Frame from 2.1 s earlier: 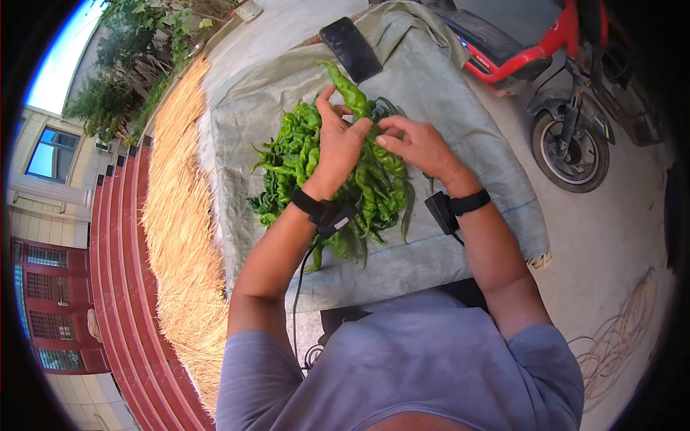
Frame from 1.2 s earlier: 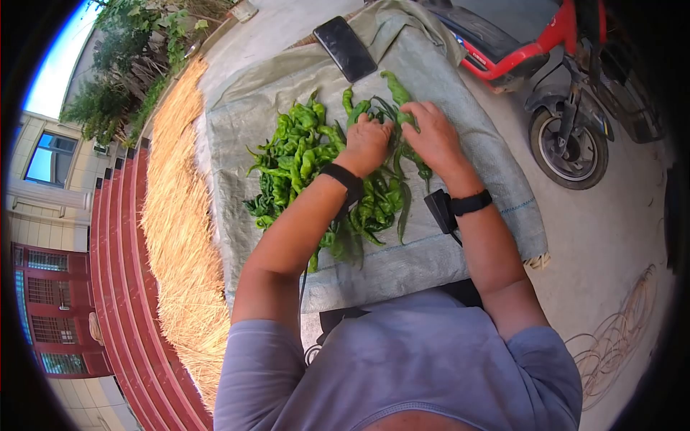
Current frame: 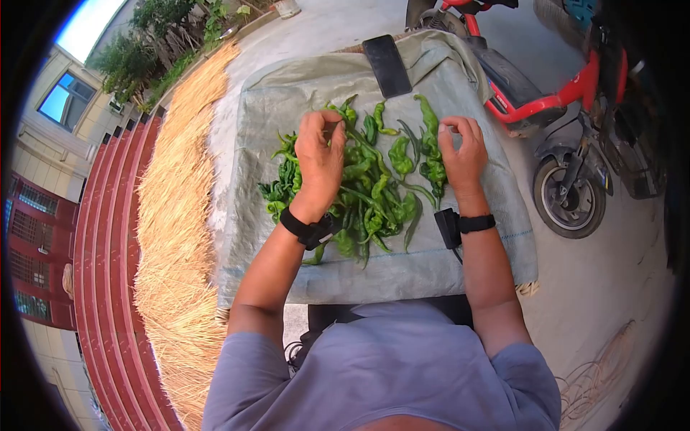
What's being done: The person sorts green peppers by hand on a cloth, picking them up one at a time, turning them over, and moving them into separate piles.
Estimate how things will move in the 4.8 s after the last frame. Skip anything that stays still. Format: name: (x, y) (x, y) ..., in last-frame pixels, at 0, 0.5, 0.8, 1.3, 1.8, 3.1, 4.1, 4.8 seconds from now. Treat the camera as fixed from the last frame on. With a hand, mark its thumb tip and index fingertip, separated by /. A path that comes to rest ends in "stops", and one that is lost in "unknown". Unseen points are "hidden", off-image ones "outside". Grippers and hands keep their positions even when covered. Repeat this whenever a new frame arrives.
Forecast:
plump wrinkled green pepper: (400, 156) (400, 156) (402, 157) (405, 157) (404, 115) (420, 196) hidden hidden
left hand: (340, 125)/(336, 120) (400, 131)/(396, 118) (403, 161)/(399, 136) (407, 147)/(391, 136) (391, 178)/(386, 156) (338, 245)/(354, 219) (405, 221)/(409, 194) (384, 247)/(397, 235)
right hand: (441, 127)/(444, 125) (426, 134)/(427, 120) (443, 124)/(444, 120) (437, 129)/(441, 116) (404, 130)/(417, 104) (423, 214)/(434, 191) (452, 229)/(445, 214) (414, 230)/(408, 226)

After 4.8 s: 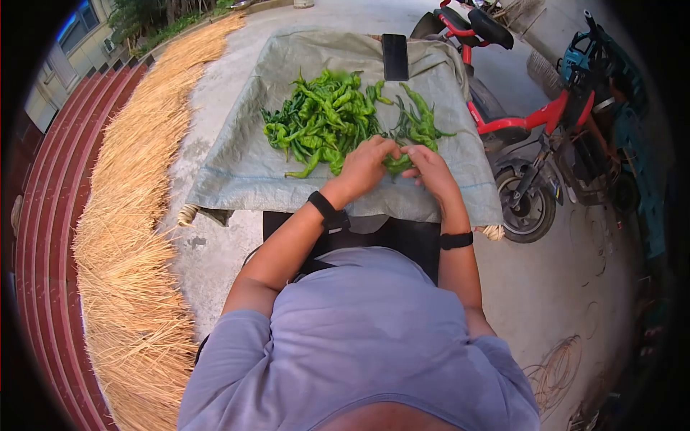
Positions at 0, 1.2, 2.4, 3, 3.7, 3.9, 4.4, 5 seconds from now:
curled green pepper: (397, 164) (420, 160) (418, 181) stops
small dark green pepper: hidden hidden hidden hidden (404, 134) (434, 135) hidden hidden
thin green pepper: hidden hidden hidden hidden hidden hidden (391, 160) (431, 153)
left hand: (379, 165)/(394, 153) (378, 169)/(381, 159) (382, 177)/(380, 168) (384, 155)/(383, 145) (407, 117)/(409, 106) (389, 98)/(394, 96) (373, 159)/(385, 144) (375, 168)/(386, 148)
right hand: (409, 151)/(401, 152) (404, 176)/(406, 166) (395, 214)/(388, 204) (411, 183)/(411, 165) (405, 153)/(410, 139) (430, 146)/(438, 134) (394, 182)/(399, 170) (452, 144)/(455, 137)

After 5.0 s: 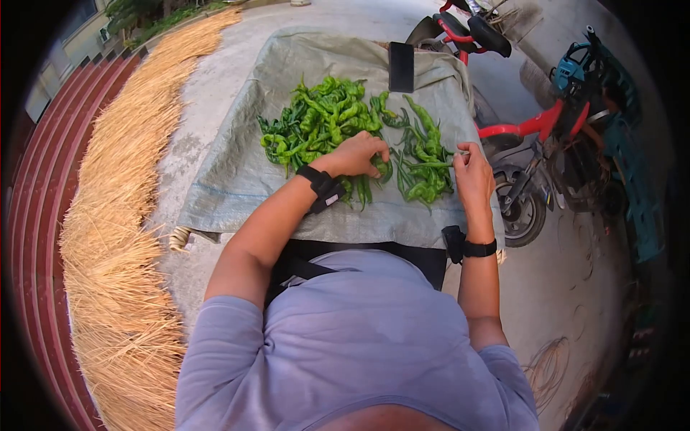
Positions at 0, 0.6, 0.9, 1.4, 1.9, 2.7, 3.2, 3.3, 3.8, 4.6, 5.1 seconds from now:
twisted light green pepper: (383, 167) (368, 131) (368, 133) (367, 133) (363, 140) (368, 152) (367, 152) (368, 154) (373, 147) hidden hidden
slender dark green pepper: (397, 120) (397, 120) (397, 120) (388, 113) (405, 105) hidden hidden hidden hidden hidden hidden
left hand: (375, 175)/(388, 156) (358, 122)/(372, 119) (357, 123)/(372, 120) (358, 124)/(372, 120) (357, 127)/(366, 128) (367, 140)/(373, 143) stops
right hand: (455, 156)/(457, 149) (413, 143)/(413, 140) (448, 117)/(450, 113) (389, 119)/(389, 107) (402, 96)/(403, 93) (405, 123)/(409, 110) (420, 105)/(421, 99) (429, 106)/(434, 99) (383, 154)/(393, 164) (367, 108)/(380, 110) (375, 105)/(372, 101)

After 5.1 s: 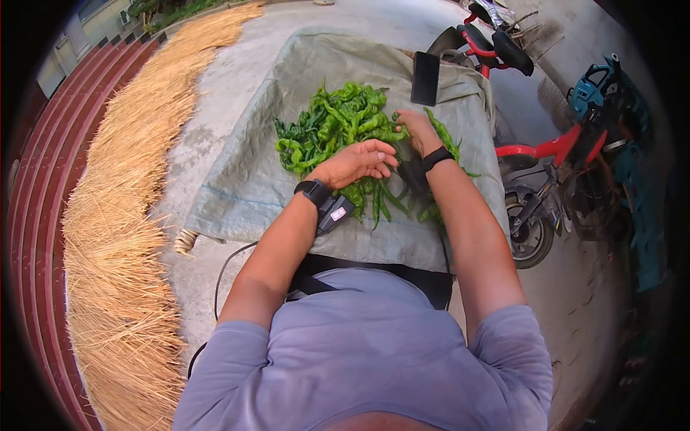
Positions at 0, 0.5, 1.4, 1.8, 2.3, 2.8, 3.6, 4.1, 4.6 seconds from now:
short green pepper: (396, 119) (410, 105) (432, 126) hidden hidden hidden hidden hidden hidden
long crooked green pepper: (395, 135) (436, 132) (439, 166) (407, 161) (423, 132) (435, 125) hidden hidden hidden
left hand: (383, 155)/(393, 152) (378, 147)/(391, 146) (375, 143)/(387, 146) (385, 153)/(397, 151) (382, 154)/(396, 153) (379, 150)/(388, 160) (379, 155)/(388, 158) (382, 155)/(394, 155) (378, 149)/(387, 155)
right hand: (396, 117)/(393, 112) (428, 100)/(422, 106) (449, 138)/(451, 138) (435, 140)/(431, 131) (457, 138)/(456, 130) (404, 163)/(407, 151) (405, 167)/(411, 159) (403, 188)/(409, 170) (420, 187)/(425, 165)

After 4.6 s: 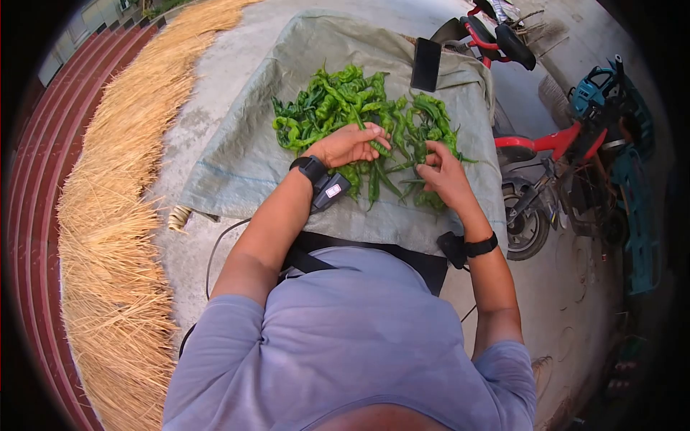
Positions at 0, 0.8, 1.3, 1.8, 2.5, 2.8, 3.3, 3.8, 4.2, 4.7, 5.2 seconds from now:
smooth curved dark green pepper: (387, 181) (387, 181) (387, 181) (387, 181) (394, 160) (415, 143) hidden hidden hidden hidden hidden
bent bright green pepper: hidden hidden hidden hidden hidden hidden hidden hidden hidden (382, 129) (371, 117)
left hand: (377, 128)/(385, 135) (373, 121)/(387, 134) (373, 121)/(382, 137) (373, 121)/(383, 137) (381, 136)/(389, 132) (379, 136)/(385, 132) (359, 124)/(363, 113) (338, 103)/(334, 76) (330, 95)/(290, 78) (371, 153)/(386, 134) (366, 131)/(368, 110)
right hand: (418, 168)/(423, 147) (436, 149)/(436, 144) (422, 162)/(419, 158) (437, 140)/(440, 133) (401, 182)/(396, 179) (430, 161)/(424, 156) (415, 184)/(404, 179) (411, 191)/(401, 189) (451, 138)/(454, 132) (404, 161)/(407, 150) (405, 161)/(404, 148)

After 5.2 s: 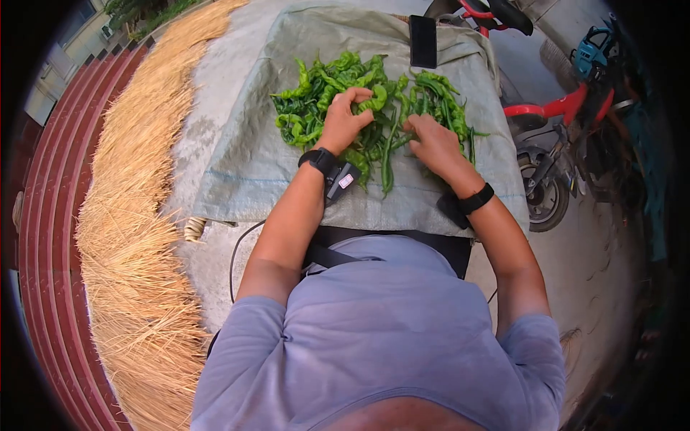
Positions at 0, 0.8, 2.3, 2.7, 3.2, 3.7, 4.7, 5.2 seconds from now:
bent bright green pepper: (373, 101) (362, 90) hidden hidden hidden hidden hidden hidden
narrow wavy light green pepper: hidden hidden hidden hidden hidden (407, 82) (391, 80) (369, 95)
left hand: (370, 116)/(369, 95) (350, 93)/(347, 86) (346, 90)/(337, 82) (349, 90)/(331, 77) (343, 88)/(326, 76) (349, 92)/(342, 76) (344, 88)/(352, 85) (349, 106)/(352, 88)
right hand: (415, 141)/(412, 129) (389, 182)/(396, 173) (391, 131)/(388, 123) (410, 129)/(416, 127) (428, 104)/(430, 95) (404, 97)/(404, 95) (403, 66)/(406, 78) (424, 95)/(427, 80)

